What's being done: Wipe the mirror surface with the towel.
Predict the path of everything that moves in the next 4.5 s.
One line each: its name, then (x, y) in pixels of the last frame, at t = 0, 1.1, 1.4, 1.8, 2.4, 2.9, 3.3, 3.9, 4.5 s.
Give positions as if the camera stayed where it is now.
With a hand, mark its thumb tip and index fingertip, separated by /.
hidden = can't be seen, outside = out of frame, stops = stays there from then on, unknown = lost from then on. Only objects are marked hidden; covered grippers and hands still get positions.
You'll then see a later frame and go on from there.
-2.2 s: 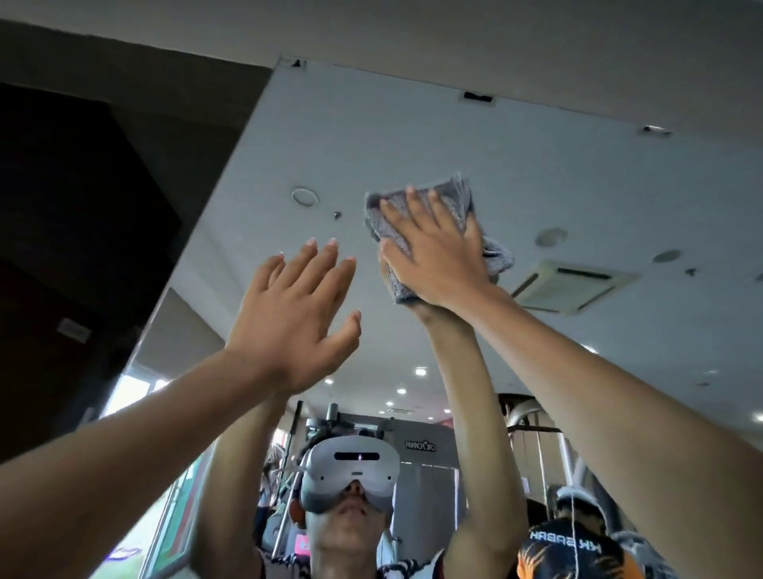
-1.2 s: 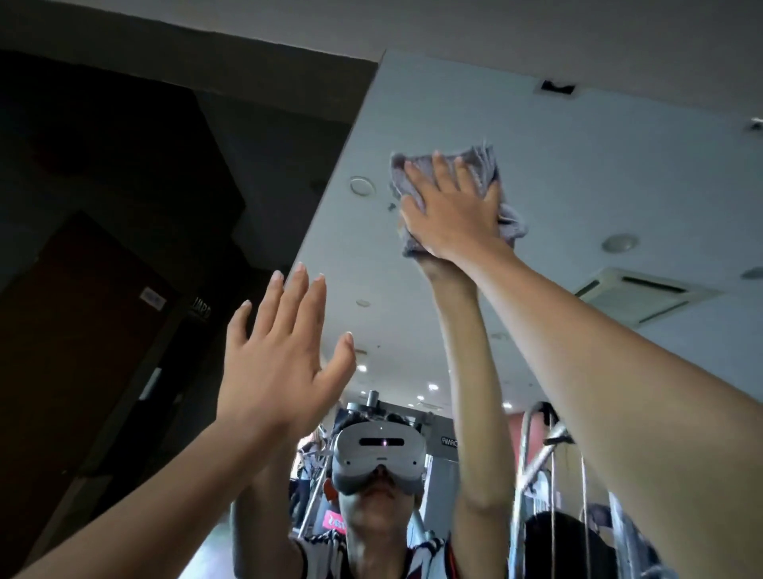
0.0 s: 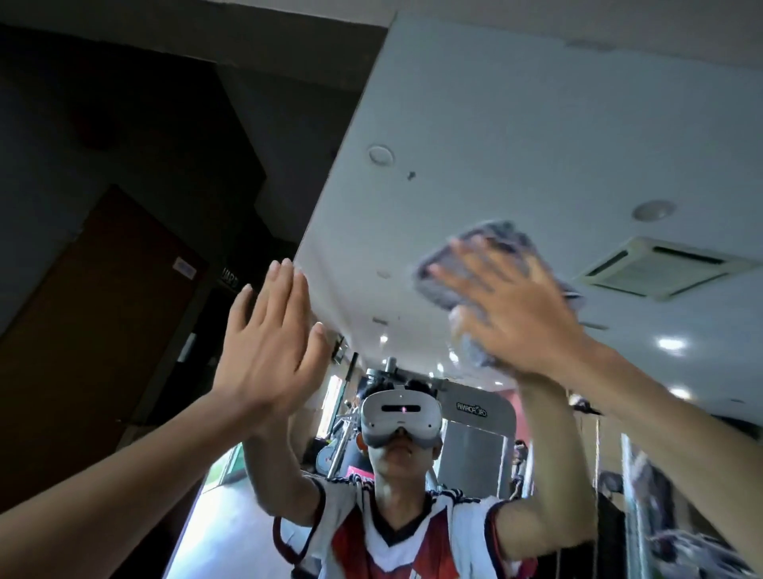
grey towel: (492, 281) (690, 347) outside outside outside outside outside outside outside
left hand: (320, 318)/(298, 265) (608, 376)/(560, 313) (728, 405)/(669, 336) outside/(756, 352) outside outside outside outside outside
right hand: (458, 307)/(438, 263) (655, 381)/(625, 329) outside outside outside outside outside outside outside

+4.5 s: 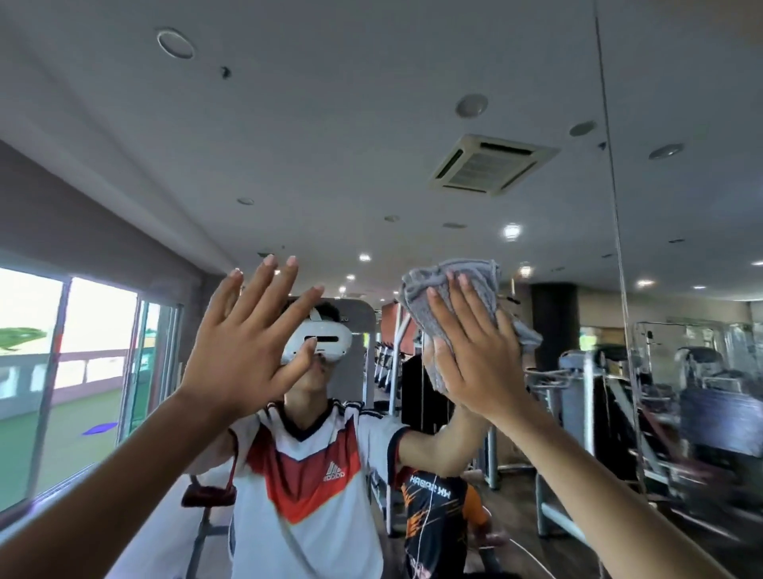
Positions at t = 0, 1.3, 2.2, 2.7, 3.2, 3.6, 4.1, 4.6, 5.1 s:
grey towel: (460, 310) (192, 309) (49, 195) outside outside outside outside (214, 252) (389, 316)
left hand: (309, 335)/(311, 283) outside outside outside outside outside outside outside (155, 455)/(118, 395)
right hand: (442, 331)/(440, 285) (175, 346)/(159, 287) outside/(23, 155) outside outside outside outside (176, 281)/(174, 224) (370, 334)/(365, 285)

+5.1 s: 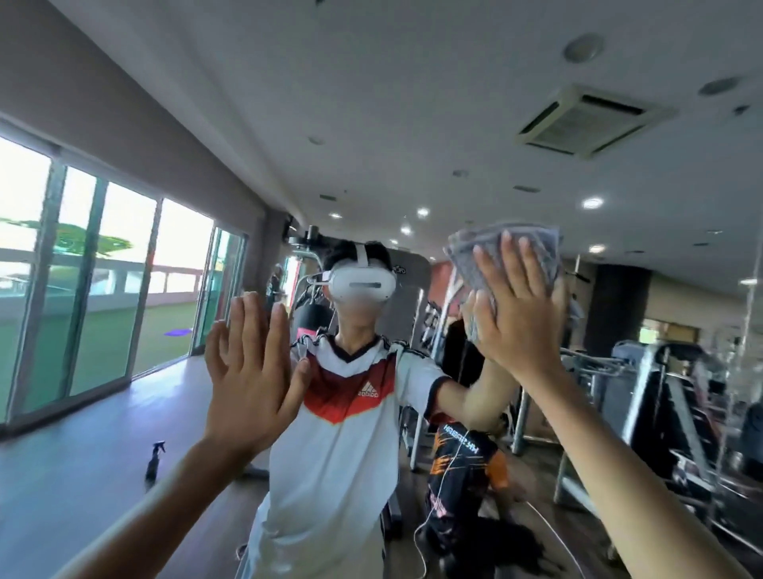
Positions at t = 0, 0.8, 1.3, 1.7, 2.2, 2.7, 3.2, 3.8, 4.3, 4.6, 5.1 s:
grey towel: (505, 272) (524, 252) (672, 262) (703, 309) (696, 333) (670, 375) (657, 368) (631, 384) (638, 355) (653, 412) (519, 400)
left hand: (303, 354)/(275, 302) (414, 360)/(395, 308) (531, 347)/(518, 298) (548, 350)/(540, 300) (549, 360)/(544, 306) (552, 380)/(552, 325) (553, 393)/(553, 338) (549, 405)/(554, 351) (511, 409)/(521, 363) (427, 393)/(435, 352) (420, 397)/(422, 353)
right hand: (484, 286)/(487, 240) (486, 266)/(501, 219) (642, 256)/(670, 220) (684, 310)/(692, 274) (679, 339)/(683, 299) (648, 388)/(647, 348) (630, 378)/(639, 338) (606, 399)/(619, 357) (601, 356)/(634, 325) (625, 415)/(644, 375) (490, 421)/(498, 379)

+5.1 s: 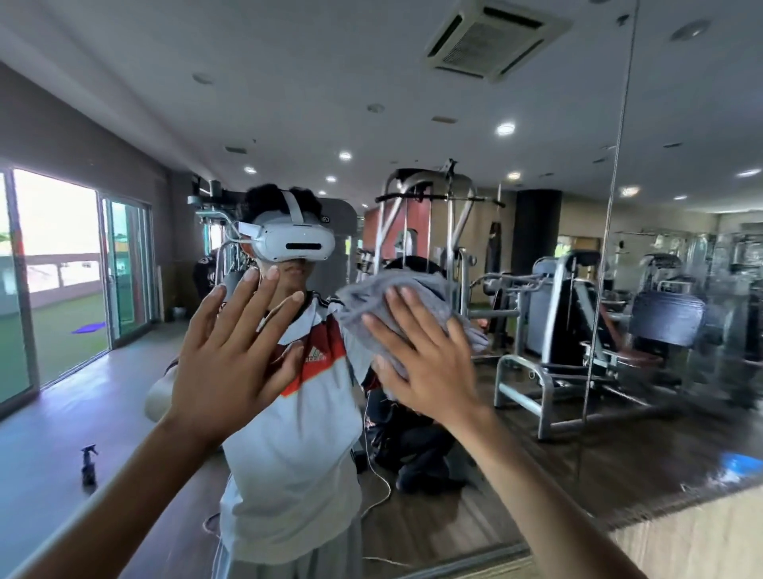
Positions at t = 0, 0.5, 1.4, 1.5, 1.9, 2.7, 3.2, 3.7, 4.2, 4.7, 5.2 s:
grey towel: (403, 318) (359, 259) (329, 260) (304, 216) (217, 309) (120, 219) (33, 310) outside outside outside outside
left hand: (295, 336)/(290, 286) (217, 329)/(213, 280) outside outside outside outside outside outside outside outside outside
right hand: (380, 345)/(377, 300) (325, 283)/(333, 231) (302, 272)/(324, 218) (259, 220)/(303, 177) (203, 338)/(172, 279) (63, 223)/(109, 171) (12, 331)/outside outside outside outside outside

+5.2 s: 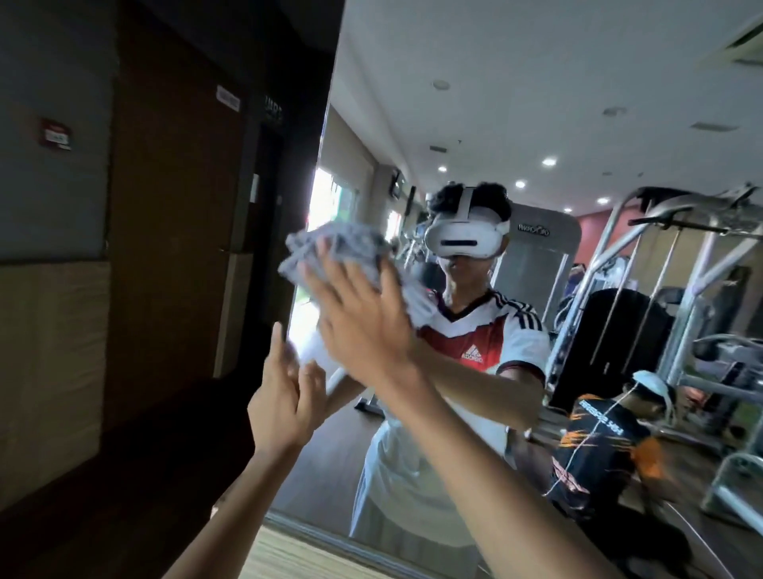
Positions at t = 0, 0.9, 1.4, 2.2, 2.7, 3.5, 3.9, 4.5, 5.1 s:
grey towel: (348, 272) (422, 380) (411, 391) (625, 327) outside outside outside outside outside
left hand: (310, 359)/(275, 322) (286, 404)/(280, 401) (307, 411)/(273, 388) (474, 436)/(427, 401) (568, 461)/(518, 409) outside/(739, 446) outside outside outside
right hand: (328, 307)/(315, 256) (407, 408)/(387, 362) (395, 425)/(364, 387) (588, 347)/(586, 298) (728, 428)/(735, 378) outside outside outside outside

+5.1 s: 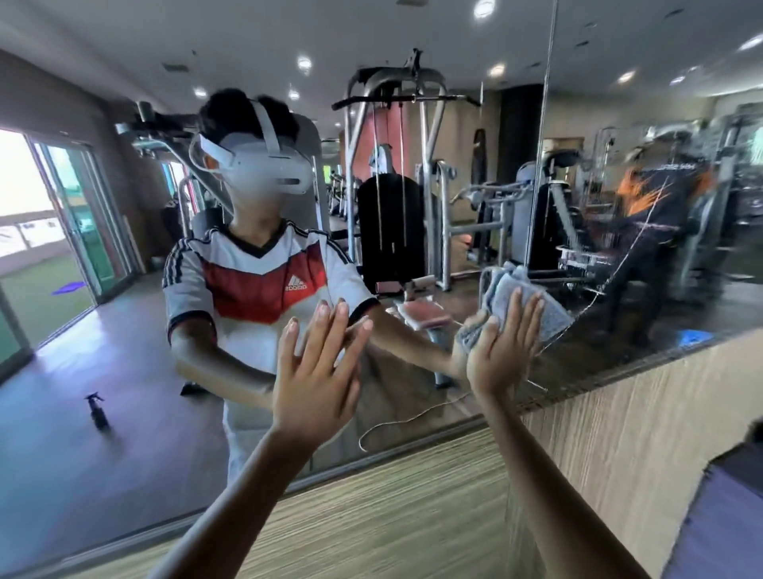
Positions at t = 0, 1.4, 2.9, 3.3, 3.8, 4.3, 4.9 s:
grey towel: (515, 314) (347, 389) outside outside outside outside outside
left hand: (352, 362)/(362, 315) (252, 418)/(209, 385) outside outside outside outside outside
right hand: (498, 316)/(519, 292) (328, 414)/(315, 377) outside outside outside outside outside

